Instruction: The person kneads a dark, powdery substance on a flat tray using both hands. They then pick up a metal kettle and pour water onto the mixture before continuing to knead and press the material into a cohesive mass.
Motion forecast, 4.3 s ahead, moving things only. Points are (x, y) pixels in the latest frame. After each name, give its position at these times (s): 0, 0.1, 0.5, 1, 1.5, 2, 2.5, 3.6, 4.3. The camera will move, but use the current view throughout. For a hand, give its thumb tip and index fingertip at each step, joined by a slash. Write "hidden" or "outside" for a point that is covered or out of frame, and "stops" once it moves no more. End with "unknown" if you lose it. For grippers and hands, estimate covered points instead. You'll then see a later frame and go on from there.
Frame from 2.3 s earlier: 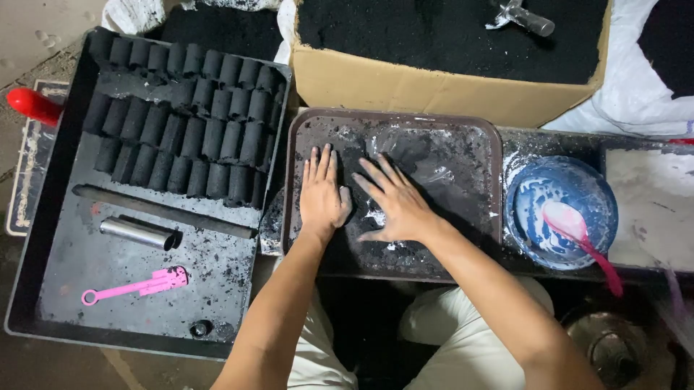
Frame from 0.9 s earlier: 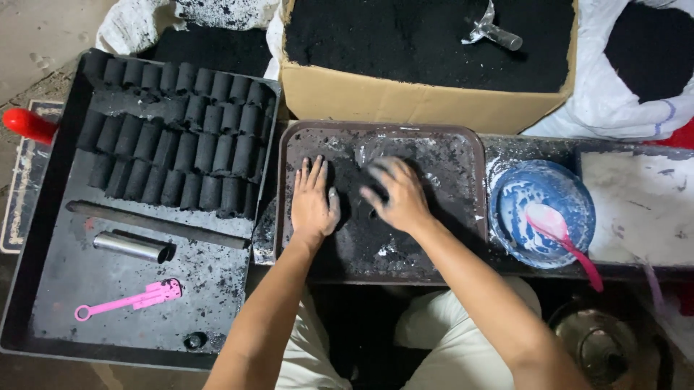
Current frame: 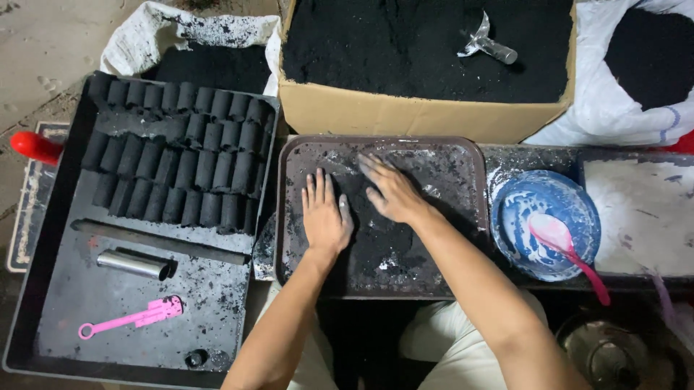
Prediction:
left hand: (345, 198)/(329, 176) (347, 199)/(330, 178) (356, 185)/(330, 162) (352, 170)/(334, 149) (370, 184)/(361, 163) (362, 196)/(364, 176) (362, 195)/(355, 174) (363, 224)/(331, 198) (371, 233)/(339, 197)
right hand: (366, 190)/(356, 166) (365, 197)/(355, 174) (376, 203)/(369, 191) (393, 176)/(391, 176) (381, 195)/(378, 192) (378, 206)/(387, 199) (404, 199)/(404, 174) (384, 204)/(378, 179) (378, 206)/(376, 179)

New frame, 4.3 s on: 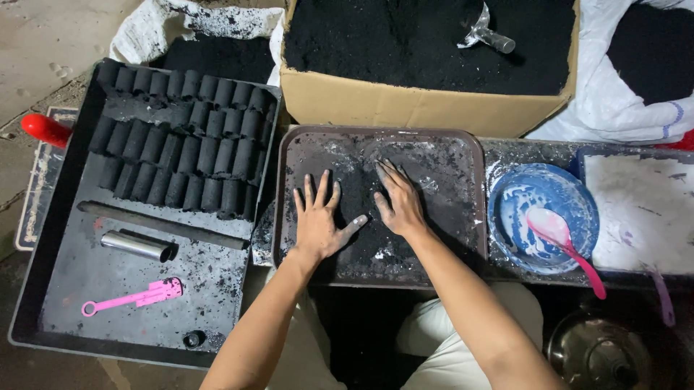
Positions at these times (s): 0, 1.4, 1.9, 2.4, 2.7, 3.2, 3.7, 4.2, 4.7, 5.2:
black charcoal powder mixture: (363, 212) (362, 211) (364, 210) (364, 211) (366, 211) (367, 210) (371, 211) (377, 219) stops
left hand: (368, 221)/(339, 186) (362, 213)/(343, 172) (367, 207)/(353, 170) (371, 192)/(354, 155) (372, 197)/(361, 164) (366, 199)/(347, 168) (356, 192)/(348, 169) (371, 272)/(367, 189) (377, 265)/(365, 187) (385, 258)/(365, 186)
right hand: (378, 196)/(376, 169) (375, 197)/(375, 169) (376, 196)/(375, 168) (374, 195)/(376, 167) (374, 194)/(374, 167) (376, 196)/(377, 168) (383, 184)/(381, 162) (400, 284)/(395, 205) (387, 263)/(380, 194) (383, 241)/(379, 193)

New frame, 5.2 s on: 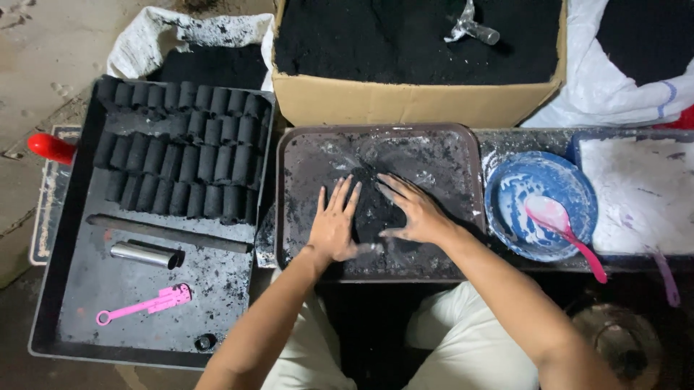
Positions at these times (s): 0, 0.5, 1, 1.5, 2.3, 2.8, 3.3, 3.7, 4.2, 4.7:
black charcoal powder mixture: (373, 211) (376, 216) (374, 212) (373, 202) (362, 197) (352, 195) (355, 197) (358, 195) (360, 198) (356, 203)
left hand: (383, 253)/(360, 183) (372, 257)/(359, 182) (368, 252)/(364, 184) (372, 238)/(364, 170) (377, 200)/(352, 159) (332, 188)/(322, 164) (339, 188)/(331, 167) (332, 195)/(331, 168) stops
right hand: (381, 236)/(374, 189) (393, 259)/(376, 191) (397, 260)/(376, 190) (380, 235)/(375, 178) (361, 228)/(356, 171) (339, 220)/(342, 182) (348, 208)/(351, 191) (358, 205)/(361, 187) (365, 194)/(365, 177) (360, 180)/(356, 165)

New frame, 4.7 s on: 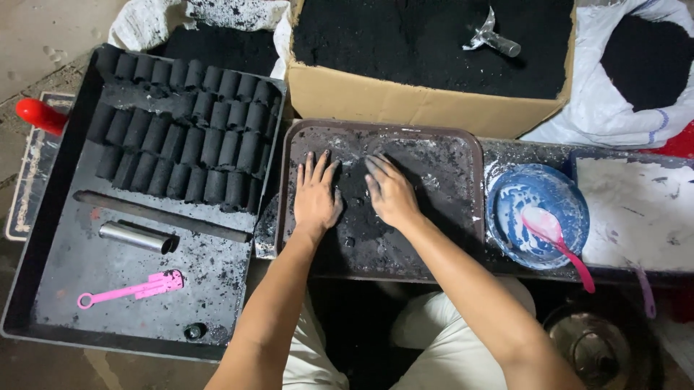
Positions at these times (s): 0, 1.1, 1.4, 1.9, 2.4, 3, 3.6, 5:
left hand: (337, 194)/(337, 164) (336, 195)/(338, 165) (338, 199)/(346, 170) (343, 203)/(348, 173) (343, 204)/(349, 172) (345, 207)/(348, 174) (347, 211)/(348, 175) (342, 205)/(345, 173)
right hand: (368, 178)/(365, 163) (356, 209)/(353, 184) (362, 207)/(355, 185) (368, 206)/(358, 179) (372, 208)/(366, 175) (363, 200)/(370, 168) (373, 202)/(376, 187) (348, 199)/(352, 184)

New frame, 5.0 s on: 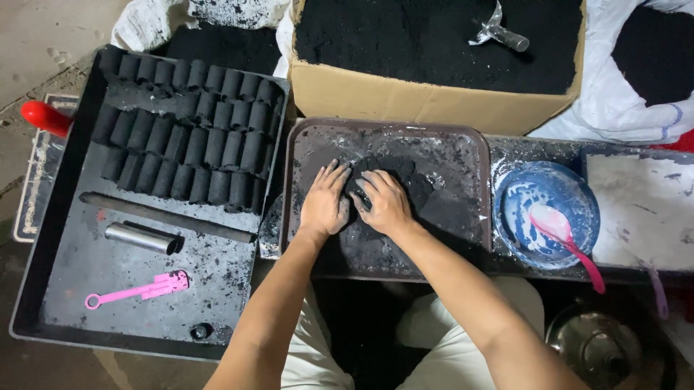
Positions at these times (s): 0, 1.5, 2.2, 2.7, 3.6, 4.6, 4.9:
black charcoal powder mixture: (374, 193) (355, 192) (361, 193) (364, 193) (367, 190) stops
left hand: (346, 203)/(350, 170) (328, 190)/(329, 160) (336, 194)/(331, 163) stops
right hand: (353, 197)/(357, 181) (342, 206)/(344, 165) (352, 210)/(353, 178) (350, 208)/(355, 186) (358, 190)/(365, 176) (349, 218)/(364, 175) (353, 208)/(364, 190)

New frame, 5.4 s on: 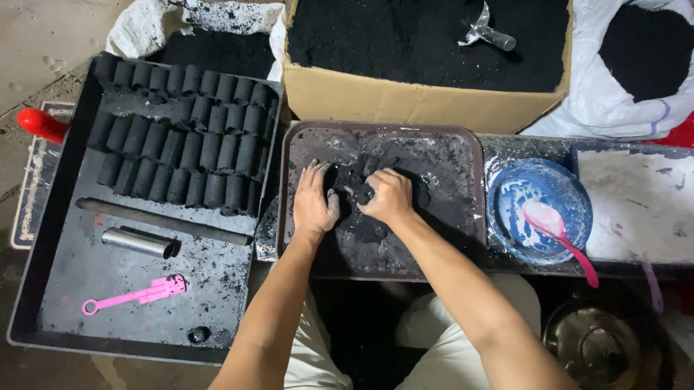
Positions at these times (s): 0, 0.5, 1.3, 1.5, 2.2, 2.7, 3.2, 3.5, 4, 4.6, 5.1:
left hand: (335, 197)/(328, 165) (335, 196)/(329, 165) (335, 192)/(334, 180) (335, 193)/(333, 179) (337, 196)/(335, 178) (335, 196)/(335, 178) (334, 195)/(331, 165) stops
right hand: (360, 197)/(370, 191) (388, 180)/(405, 154) (345, 190)/(356, 170) (346, 188)/(359, 180) (367, 175)/(383, 175) (360, 177)/(369, 154) (349, 229)/(352, 175) (354, 210)/(354, 184) (361, 205)/(367, 191) (369, 192)/(371, 185) (351, 198)/(373, 159)

